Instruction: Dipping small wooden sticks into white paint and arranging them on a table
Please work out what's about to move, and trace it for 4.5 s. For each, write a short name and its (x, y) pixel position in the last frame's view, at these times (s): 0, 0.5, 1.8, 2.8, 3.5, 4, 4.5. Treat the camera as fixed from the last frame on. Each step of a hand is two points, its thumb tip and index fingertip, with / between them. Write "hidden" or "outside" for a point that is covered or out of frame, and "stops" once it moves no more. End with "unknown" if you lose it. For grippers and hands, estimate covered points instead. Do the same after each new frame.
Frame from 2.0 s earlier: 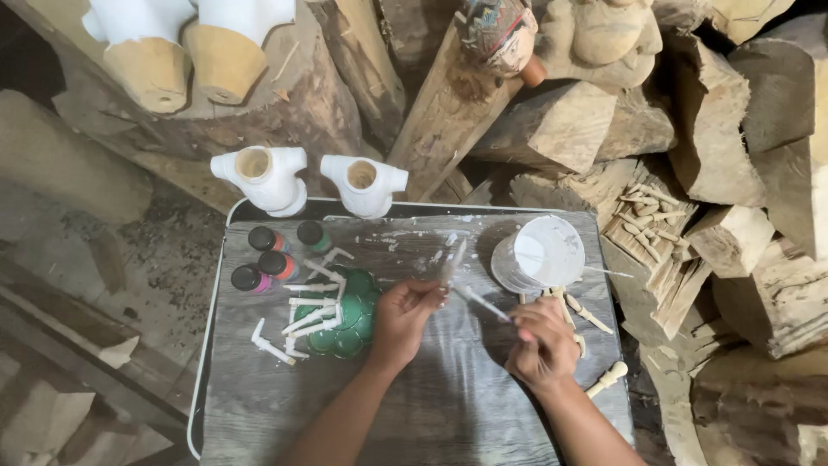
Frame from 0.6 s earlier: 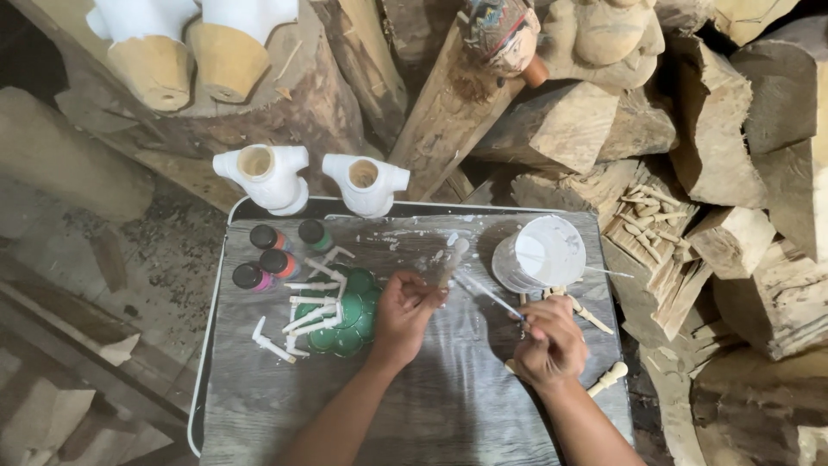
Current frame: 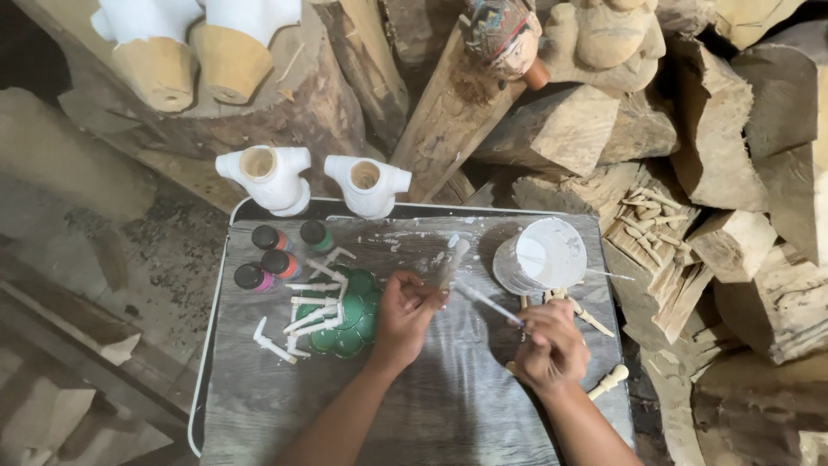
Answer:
thin paintbrush: (495, 307) (499, 298) (494, 304) (491, 303) (492, 304) (502, 291) (489, 314)
right hand: (540, 338)/(532, 335) (540, 321)/(533, 319) (539, 337)/(533, 332) (521, 336)/(519, 331) (528, 334)/(520, 331) (543, 328)/(539, 323) (525, 342)/(520, 336)

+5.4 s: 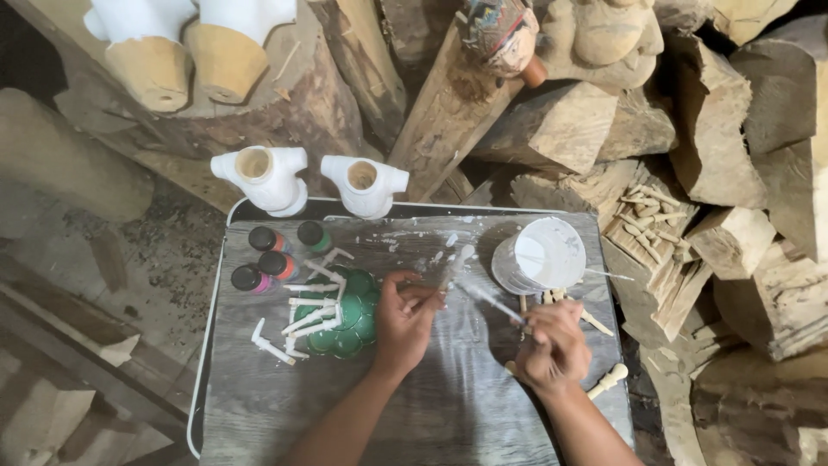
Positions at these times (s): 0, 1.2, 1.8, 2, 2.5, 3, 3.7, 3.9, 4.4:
left hand: (444, 296)/(423, 278) (436, 294)/(416, 280) (444, 297)/(430, 286) (447, 297)/(442, 285) (445, 298)/(442, 289) stops
right hand: (541, 334)/(534, 334) (536, 326)/(528, 324) (530, 334)/(523, 332) (525, 343)/(521, 342) (542, 329)/(537, 328) (542, 344)/(532, 340) (537, 326)/(531, 325) stops

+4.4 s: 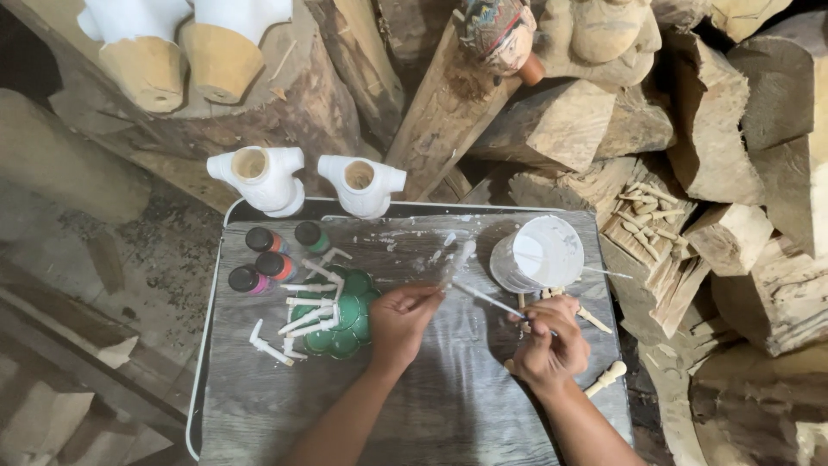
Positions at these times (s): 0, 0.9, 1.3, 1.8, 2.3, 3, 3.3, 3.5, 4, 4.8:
small carved wooden puppet arm: (457, 264) (459, 269) (460, 268) (461, 270) (461, 270) (457, 267) (460, 269) (461, 271) (461, 269) (461, 281)
thin paintbrush: (495, 303) (487, 308) (498, 300) (487, 311) (498, 306) (573, 302) (581, 281) (567, 273) (582, 276) (586, 292)
left hand: (443, 297)/(438, 292) (439, 295)/(413, 289) (439, 296)/(413, 291) (439, 297)/(413, 292) (439, 297)/(412, 292) (435, 294)/(412, 295) (436, 292)/(412, 290) (438, 293)/(414, 290) (439, 295)/(426, 286) (436, 294)/(436, 285)
right hand: (540, 324)/(533, 322) (532, 333)/(525, 332) (543, 326)/(536, 323) (526, 335)/(519, 334) (537, 338)/(531, 335) (644, 345)/(636, 338) (624, 305)/(610, 301) (590, 283)/(580, 283) (630, 312)/(628, 302) (656, 327)/(652, 322)

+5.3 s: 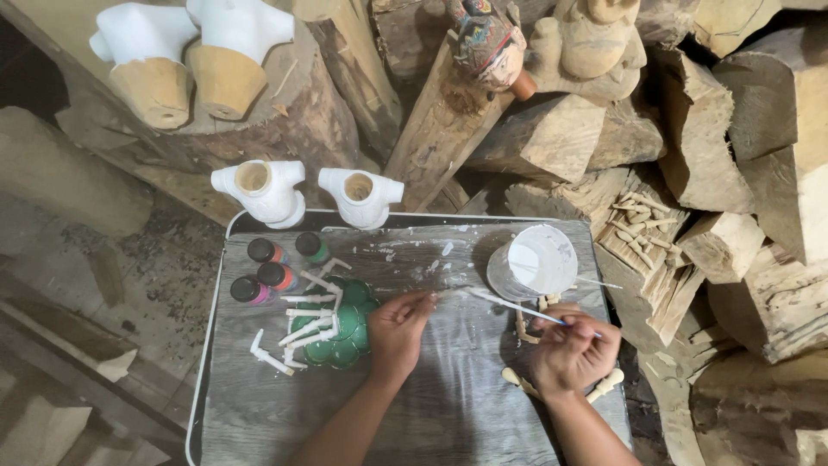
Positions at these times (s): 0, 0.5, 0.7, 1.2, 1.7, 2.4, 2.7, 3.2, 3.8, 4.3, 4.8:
thin paintbrush: (521, 308) (506, 312) (500, 311) (495, 308) (495, 312) (494, 311) (494, 311) (496, 312) (495, 315) (506, 304) (504, 304)
right hand: (585, 333)/(577, 327) (554, 323)/(545, 320) (550, 324)/(542, 321) (541, 324)/(536, 321) (544, 335)/(537, 329) (535, 329)/(530, 323) (535, 327)/(530, 323) (543, 330)/(534, 325) (539, 331)/(531, 327) (552, 322)/(546, 318) (550, 319)/(545, 317)

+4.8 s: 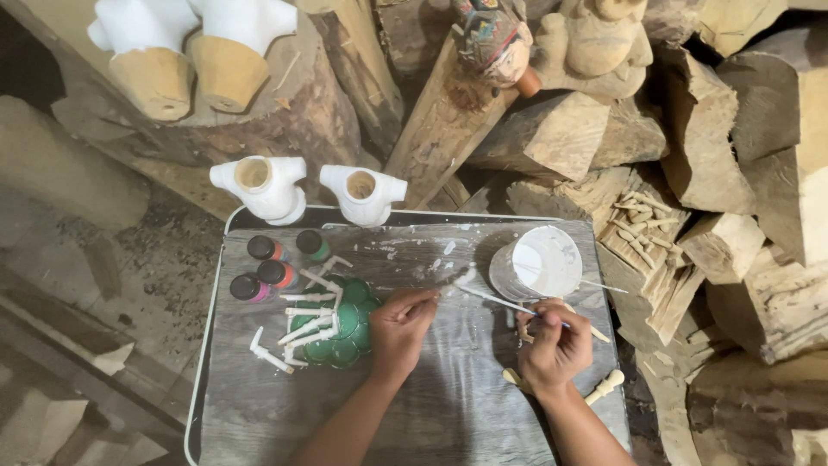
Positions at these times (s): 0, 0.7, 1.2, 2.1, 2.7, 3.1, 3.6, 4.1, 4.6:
thin paintbrush: (507, 304) (500, 311) (501, 312) (497, 315) (500, 317) (494, 315) (497, 313) (494, 303) (495, 306)
right hand: (554, 320)/(548, 318) (544, 331)/(537, 327) (553, 337)/(543, 331) (543, 344)/(537, 334) (548, 348)/(543, 341) (533, 338)/(526, 334) (545, 338)/(537, 332) (544, 328)/(537, 322) (542, 328)/(537, 322)

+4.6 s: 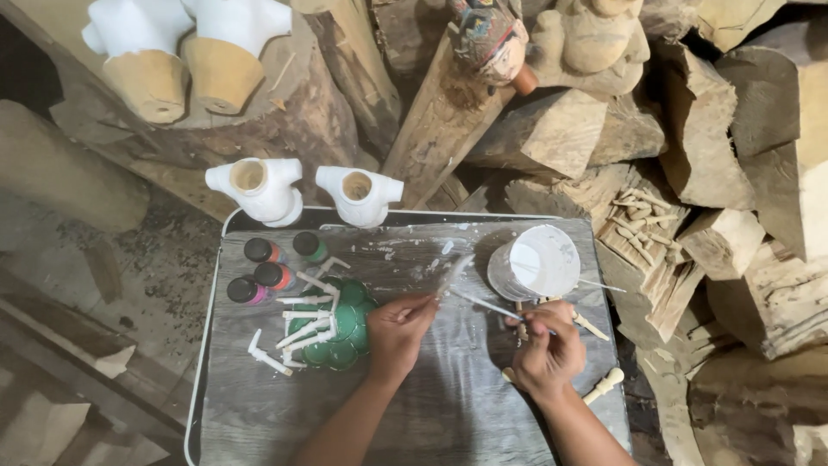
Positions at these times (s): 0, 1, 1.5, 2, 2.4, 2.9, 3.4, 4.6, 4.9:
thin paintbrush: (493, 307) (498, 313) (491, 315) (494, 315) (505, 304) (587, 289) (554, 279) (576, 273) (599, 280)
left hand: (436, 304)/(435, 295) (437, 303)/(431, 323) (439, 306)/(433, 303) (438, 306)/(428, 309) (438, 307)/(423, 315) (437, 306)/(434, 297) stops
right hand: (539, 328)/(534, 322) (537, 330)/(529, 326) (537, 333)/(528, 329) (539, 333)/(530, 325) (552, 325)/(547, 322) (647, 328)/(643, 323) (567, 278)/(565, 280) (599, 295)/(595, 291) (651, 302)/(645, 302)

